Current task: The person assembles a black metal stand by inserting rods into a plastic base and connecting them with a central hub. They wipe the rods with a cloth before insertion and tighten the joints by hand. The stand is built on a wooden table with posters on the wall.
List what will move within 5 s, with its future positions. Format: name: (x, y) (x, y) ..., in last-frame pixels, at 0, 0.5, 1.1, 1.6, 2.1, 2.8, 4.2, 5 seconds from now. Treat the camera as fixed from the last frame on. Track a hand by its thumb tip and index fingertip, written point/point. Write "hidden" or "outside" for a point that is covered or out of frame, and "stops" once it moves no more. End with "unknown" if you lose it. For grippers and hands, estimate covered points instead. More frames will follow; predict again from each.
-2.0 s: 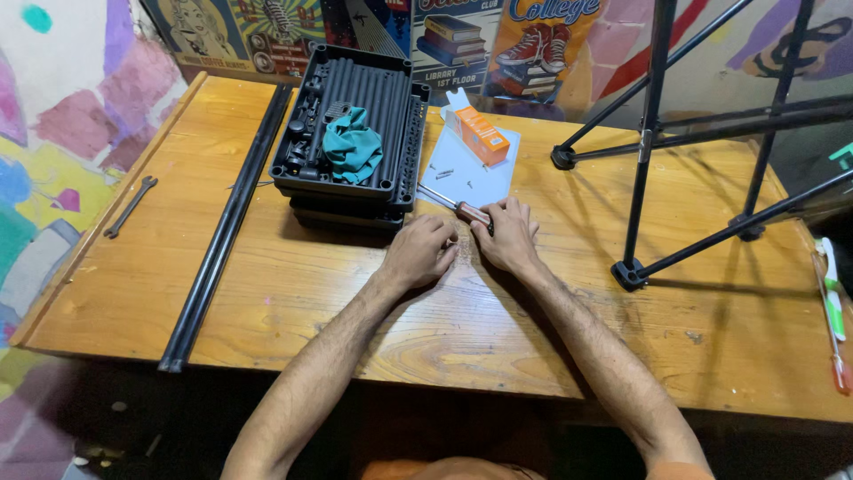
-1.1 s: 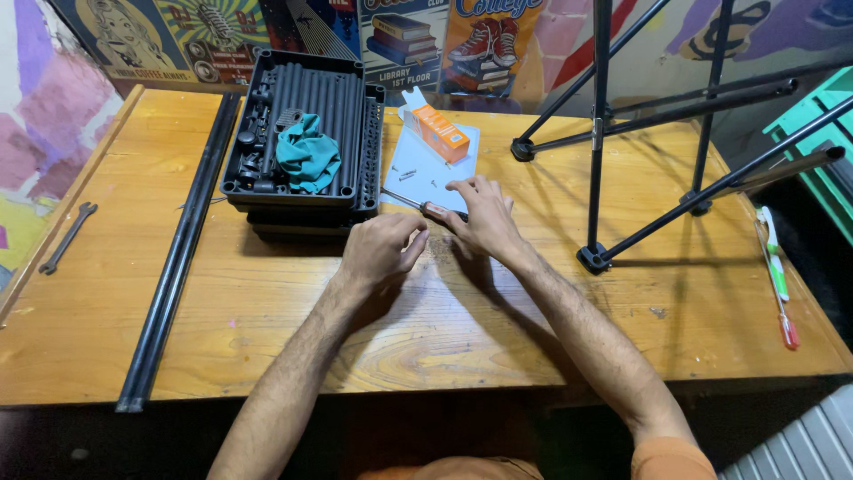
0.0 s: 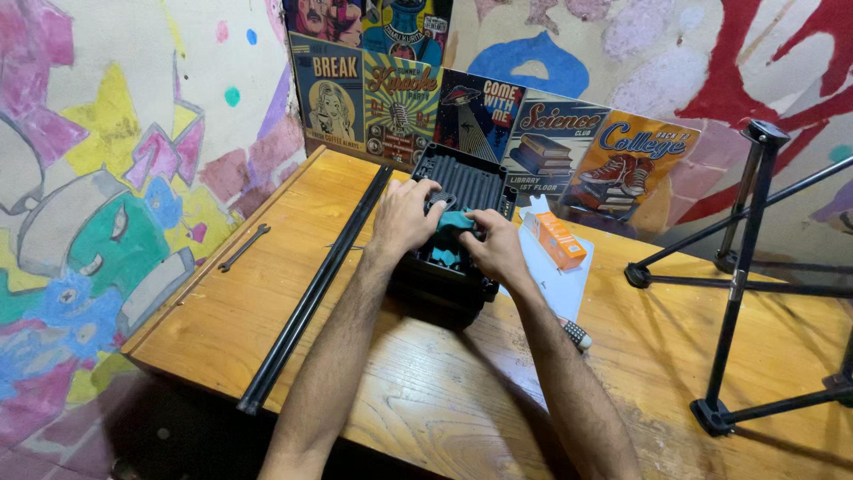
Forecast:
teal cloth: (453, 229) (490, 210) (479, 205) (462, 218) (467, 243) (466, 219) (463, 221) (464, 237)
black plastic connector hub: (437, 200) (434, 190) (438, 211) (441, 203) (450, 208) (447, 214) (450, 206) (421, 191)
left hand: (442, 204)/(435, 189) (455, 192)/(448, 180) (460, 219)/(453, 194) (454, 220)/(441, 184) (453, 227)/(445, 188) (445, 223)/(444, 195) (464, 219)/(440, 190) (389, 188)/(421, 176)
right hand: (462, 234)/(463, 217) (510, 204)/(507, 196) (485, 210)/(484, 191) (472, 223)/(466, 202) (480, 235)/(470, 223) (475, 235)/(456, 209) (475, 213)/(461, 206) (474, 225)/(478, 193)

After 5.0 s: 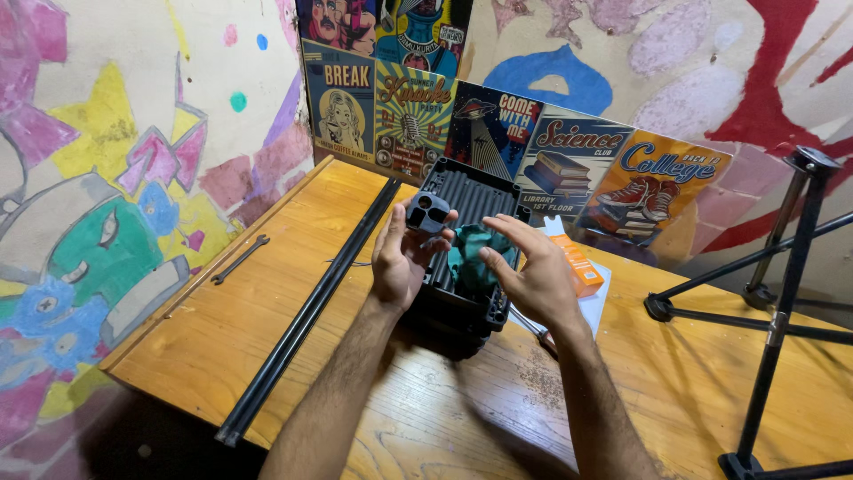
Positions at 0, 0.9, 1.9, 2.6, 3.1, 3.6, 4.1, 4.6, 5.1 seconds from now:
black plastic connector hub: (428, 212) (527, 287) outside outside outside outside outside outside outside
left hand: (392, 210)/(428, 197) (542, 289)/(528, 277) outside outside outside outside outside outside outside
right hand: (482, 254)/(488, 220) (543, 313)/(549, 273) outside outside outside outside outside outside outside

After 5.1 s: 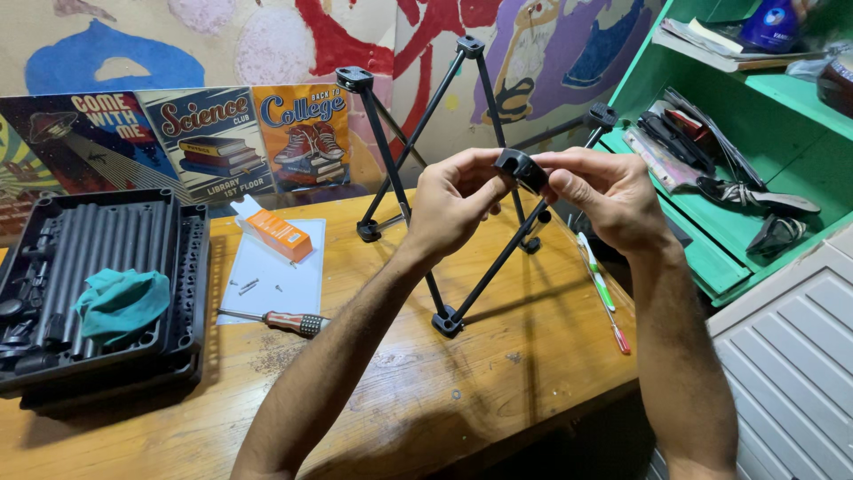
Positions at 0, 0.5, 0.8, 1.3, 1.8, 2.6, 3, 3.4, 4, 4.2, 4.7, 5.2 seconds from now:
black plastic connector hub: (521, 171) (525, 184) (532, 170) (527, 159) (512, 167) (500, 170) (509, 171) stops
black metal folding stand: (467, 168) (467, 168) (467, 168) (471, 169) (474, 171) (474, 175) (480, 181) (485, 183) (494, 181) stops
left hand: (512, 177)/(516, 156) (520, 183)/(520, 166) (485, 168)/(481, 156) (492, 158)/(501, 148) (492, 158)/(510, 157) (481, 148)/(505, 150) (503, 164)/(516, 148) (496, 164)/(513, 152) (490, 157)/(511, 153) stops
right hand: (554, 183)/(537, 163) (538, 212)/(532, 170) (543, 182)/(540, 156) (548, 149)/(535, 151) (528, 169)/(526, 148) (494, 195)/(510, 164) (518, 195)/(520, 151) (529, 245)/(524, 227) (516, 209)/(511, 176) (513, 206)/(508, 176) (513, 199)/(508, 174) (507, 203)/(497, 180)

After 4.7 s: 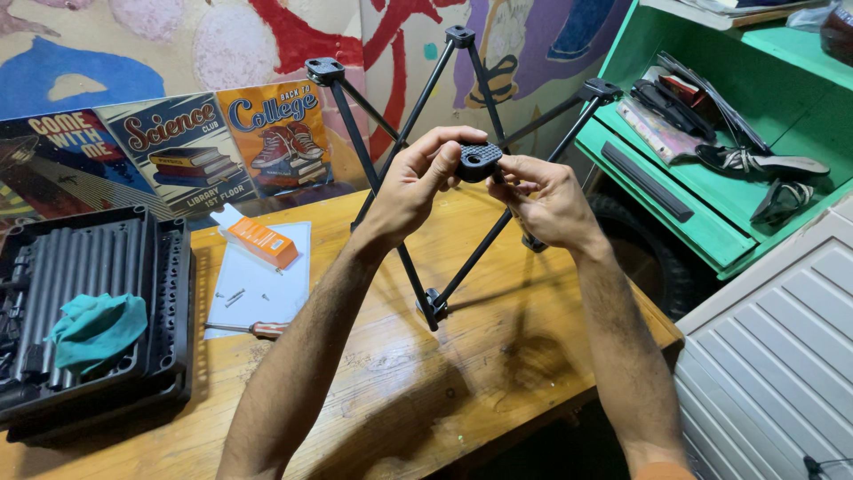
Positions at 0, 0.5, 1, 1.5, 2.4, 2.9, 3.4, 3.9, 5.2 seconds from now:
black plastic connector hub: (478, 161) (479, 165) (482, 172) (482, 172) (488, 184) (480, 166) (480, 166) (480, 166) (458, 150)
left hand: (457, 149)/(482, 142) (458, 154)/(482, 145) (463, 161)/(487, 153) (464, 159)/(484, 146) (460, 187)/(459, 162) (432, 291)/(411, 283) (433, 293)/(426, 288) (432, 290)/(422, 288) (423, 276)/(415, 282)
right hand: (491, 187)/(484, 162) (485, 192)/(473, 169) (492, 201)/(480, 186) (487, 203)/(493, 156) (491, 211)/(511, 195) (465, 283)/(477, 280) (447, 279)/(448, 279) (451, 280)/(453, 279) (448, 308)/(448, 305)

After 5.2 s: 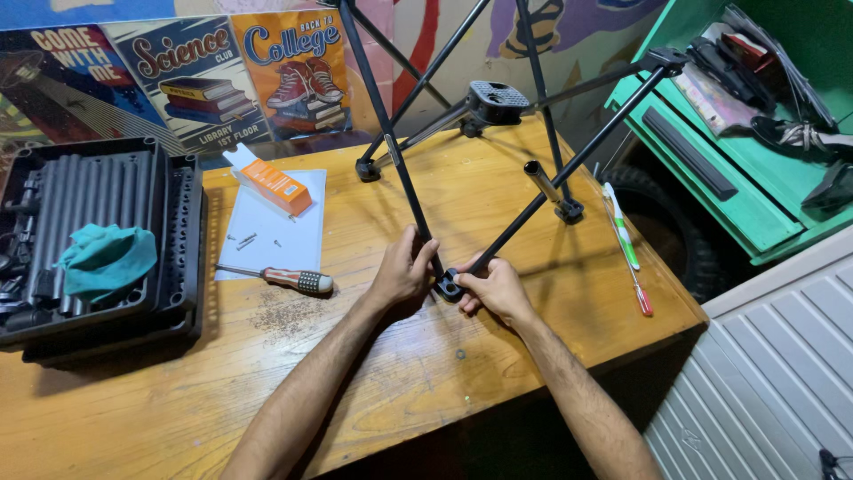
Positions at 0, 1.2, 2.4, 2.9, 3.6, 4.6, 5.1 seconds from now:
black plastic connector hub: (497, 103) (515, 148) (559, 174) (533, 149) (520, 165) (501, 159) (514, 119)
black metal folding stand: (477, 133) (476, 147) (479, 161) (480, 148) (474, 156) (471, 155) (476, 138)
left hand: (435, 241)/(426, 245) (444, 254)/(432, 251) (469, 262)/(482, 242) (467, 277)/(458, 250) (457, 281)/(450, 252) (452, 272)/(440, 253) (450, 282)/(442, 262)
right hand: (457, 276)/(458, 273) (457, 274)/(458, 267) (510, 232)/(525, 217) (526, 221)/(551, 215) (496, 227)/(510, 241) (502, 236)/(494, 247) (502, 239)/(493, 238)

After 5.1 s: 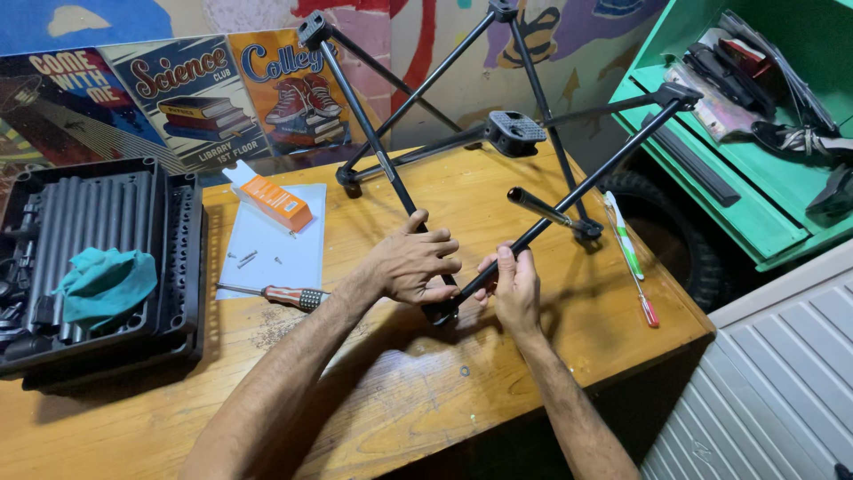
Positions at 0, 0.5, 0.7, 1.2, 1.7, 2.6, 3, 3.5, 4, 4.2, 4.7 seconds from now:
black plastic connector hub: (514, 132) (495, 87) (503, 98) (506, 116) (508, 95) (515, 118) (517, 121) (517, 84) (519, 102) (523, 109) (523, 128)
left hand: (454, 293)/(446, 273) (456, 279)/(440, 261) (460, 282)/(446, 264) (458, 277)/(458, 264) (463, 270)/(461, 257) (465, 282)/(458, 270) (467, 283)/(459, 268) (463, 287)/(461, 269) (458, 287)/(456, 271) (444, 314)/(455, 277) (451, 306)/(456, 276)
right hand: (506, 249)/(496, 248) (527, 224)/(515, 230) (524, 222)/(513, 230) (527, 219)/(514, 228) (528, 217)/(512, 226) (550, 205)/(593, 185) (579, 197)/(590, 201) (552, 181)/(574, 182) (549, 172)/(562, 183) (550, 175)/(562, 184) (553, 178)/(559, 190)

